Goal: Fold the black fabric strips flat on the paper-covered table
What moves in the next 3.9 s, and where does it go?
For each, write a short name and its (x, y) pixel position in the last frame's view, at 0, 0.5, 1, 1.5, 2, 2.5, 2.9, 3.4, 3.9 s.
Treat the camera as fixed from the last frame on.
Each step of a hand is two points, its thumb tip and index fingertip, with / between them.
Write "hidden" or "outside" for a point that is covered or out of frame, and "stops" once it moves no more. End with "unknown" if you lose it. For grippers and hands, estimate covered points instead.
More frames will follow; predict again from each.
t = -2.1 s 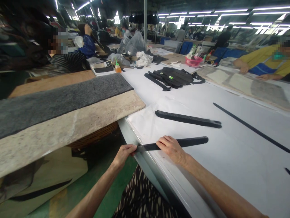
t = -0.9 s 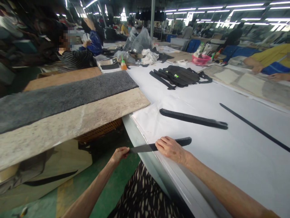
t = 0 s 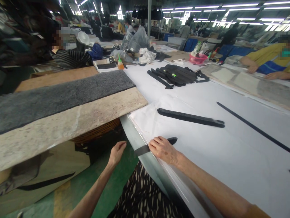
black fabric strip: (144, 150) (150, 148) (148, 149) (141, 152) (142, 152) (142, 152) (141, 152) (138, 154) (142, 155)
left hand: (128, 144)/(127, 144) (147, 147)/(143, 152) (143, 148)/(140, 153) (134, 153)/(130, 159) (136, 152)/(132, 158) (135, 153)/(131, 159) (133, 154)/(128, 161) (130, 156)/(124, 163) (139, 153)/(132, 162)
right hand: (153, 146)/(153, 149) (159, 144)/(158, 147) (163, 144)/(161, 146) (155, 147)/(155, 149) (159, 146)/(158, 150) (162, 146)/(161, 149) (165, 146)/(163, 148) (163, 145)/(161, 146) (154, 144)/(148, 143)

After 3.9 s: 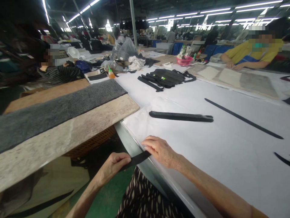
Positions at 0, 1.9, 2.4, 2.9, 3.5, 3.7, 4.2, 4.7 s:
black fabric strip: (136, 160) (209, 138) outside hidden hidden hidden hidden hidden
right hand: (147, 147)/(141, 147) (263, 144)/(262, 148) outside (250, 142)/(243, 141) (165, 119)/(162, 119) (165, 118)/(163, 121) (165, 120)/(163, 122) (192, 108)/(190, 109)

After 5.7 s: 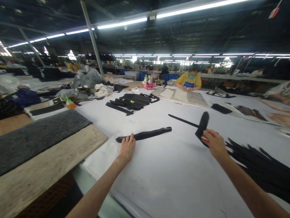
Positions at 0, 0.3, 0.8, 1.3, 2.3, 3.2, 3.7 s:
black fabric strip: (202, 128) (176, 155) (156, 162) (156, 164) (155, 165) (156, 164) (148, 168)
left hand: (128, 145)/(133, 141) (136, 153)/(139, 154) (120, 168)/(121, 169) (113, 181)/(121, 172) (113, 188)/(119, 181) (105, 189)/(113, 184) (96, 187)/(101, 192)
right hand: (202, 131)/(204, 131) (157, 149)/(154, 151) (138, 173)/(135, 178) (130, 172)/(127, 174) (131, 176)/(129, 179) (133, 176)/(129, 177) (123, 184)/(120, 186)

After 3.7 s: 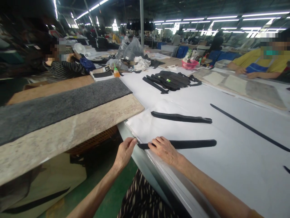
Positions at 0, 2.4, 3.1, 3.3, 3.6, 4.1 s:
black fabric strip: (177, 145) (145, 156) (144, 157) (139, 159) stops
left hand: (136, 139)/(137, 144) (143, 152)/(140, 159) (140, 155)/(138, 161) (134, 159)/(131, 165) (131, 160)/(129, 167) (131, 160)/(128, 168)
right hand: (154, 147)/(151, 147) (153, 153)/(153, 155) (162, 149)/(161, 152) (153, 153)/(153, 155) (157, 150)/(157, 153) (159, 150)/(157, 152)

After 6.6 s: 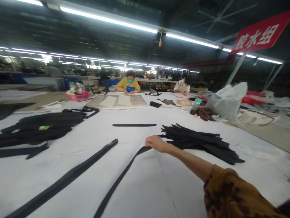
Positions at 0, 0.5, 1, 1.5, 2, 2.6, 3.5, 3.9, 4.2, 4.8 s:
black fabric strip: (122, 176) (195, 134) hidden hidden hidden hidden hidden hidden hidden hidden
black fabric strip: (70, 176) (70, 176) (70, 176) (75, 181) (77, 187) (79, 188) (155, 122) (138, 132) (120, 183) outside
right hand: (147, 144)/(148, 147) (207, 130)/(203, 133) (150, 144)/(148, 146) (64, 205)/(55, 210) (55, 208)/(57, 216) (54, 207)/(52, 216) (160, 120)/(160, 118) (136, 137)/(139, 136) (100, 182)/(100, 185) outside

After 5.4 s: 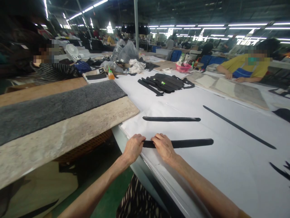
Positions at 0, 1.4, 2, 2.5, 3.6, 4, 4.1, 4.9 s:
black fabric strip: (178, 144) (179, 144) (177, 144) (170, 145) (156, 152) (148, 156) (143, 159) (145, 159)
left hand: (142, 142)/(146, 142) (140, 148)/(146, 146) (133, 147)/(140, 146) (129, 145)/(132, 145) (125, 157)/(125, 161) (121, 161)/(118, 166) (119, 164)/(117, 169) (140, 155)/(136, 163)
right hand: (155, 142)/(152, 143) (156, 146)/(152, 145) (159, 146)/(154, 145) (150, 150)/(147, 149) (162, 149)/(158, 151) (159, 151)/(156, 153) (150, 154)/(149, 158) (158, 152)/(157, 156)

